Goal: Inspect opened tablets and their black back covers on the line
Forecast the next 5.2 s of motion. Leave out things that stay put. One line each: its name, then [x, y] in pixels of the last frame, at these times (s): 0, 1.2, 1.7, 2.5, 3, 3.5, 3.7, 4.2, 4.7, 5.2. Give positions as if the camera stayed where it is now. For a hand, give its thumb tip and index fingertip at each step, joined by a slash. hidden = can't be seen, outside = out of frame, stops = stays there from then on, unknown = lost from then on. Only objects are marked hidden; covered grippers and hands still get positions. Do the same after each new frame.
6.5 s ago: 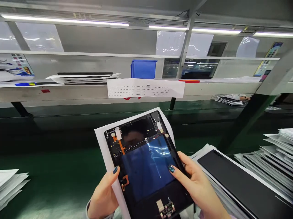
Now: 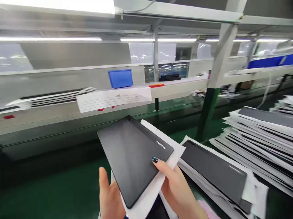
black back cover on white foam sheet: [135, 158] [125, 170] [124, 169] [126, 174] [127, 175] [129, 164] [132, 167] [132, 171] [116, 181] [117, 194]
right hand: [154, 157]/[148, 145] [136, 154]/[133, 158] [141, 143]/[141, 151] [128, 166]/[124, 163] [130, 164]/[125, 161] [140, 155]/[141, 153] [142, 156]/[141, 155] [143, 155]/[140, 156] [136, 171]/[136, 164] [147, 192]/[144, 177]

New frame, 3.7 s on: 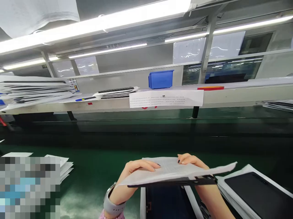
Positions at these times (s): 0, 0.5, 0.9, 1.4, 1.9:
black back cover on white foam sheet: [172, 175] [172, 179] [154, 180] [159, 192] [157, 192]
left hand: [151, 173]/[155, 175] [147, 177]/[154, 174] [137, 168]/[137, 163] unknown
right hand: [187, 168]/[183, 166] [189, 168]/[182, 167] [180, 183]/[176, 174] outside/[192, 196] [189, 198]/[193, 202]

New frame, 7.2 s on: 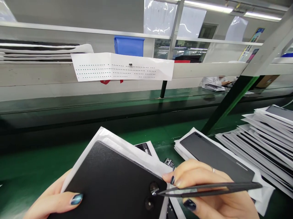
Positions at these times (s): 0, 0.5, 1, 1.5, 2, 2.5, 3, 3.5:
black back cover on white foam sheet: hidden hidden [70, 208] outside outside outside [69, 214] outside
black tweezers: [208, 190] [234, 175] hidden hidden hidden hidden hidden hidden
right hand: [187, 194]/[179, 191] [193, 162]/[190, 154] unknown

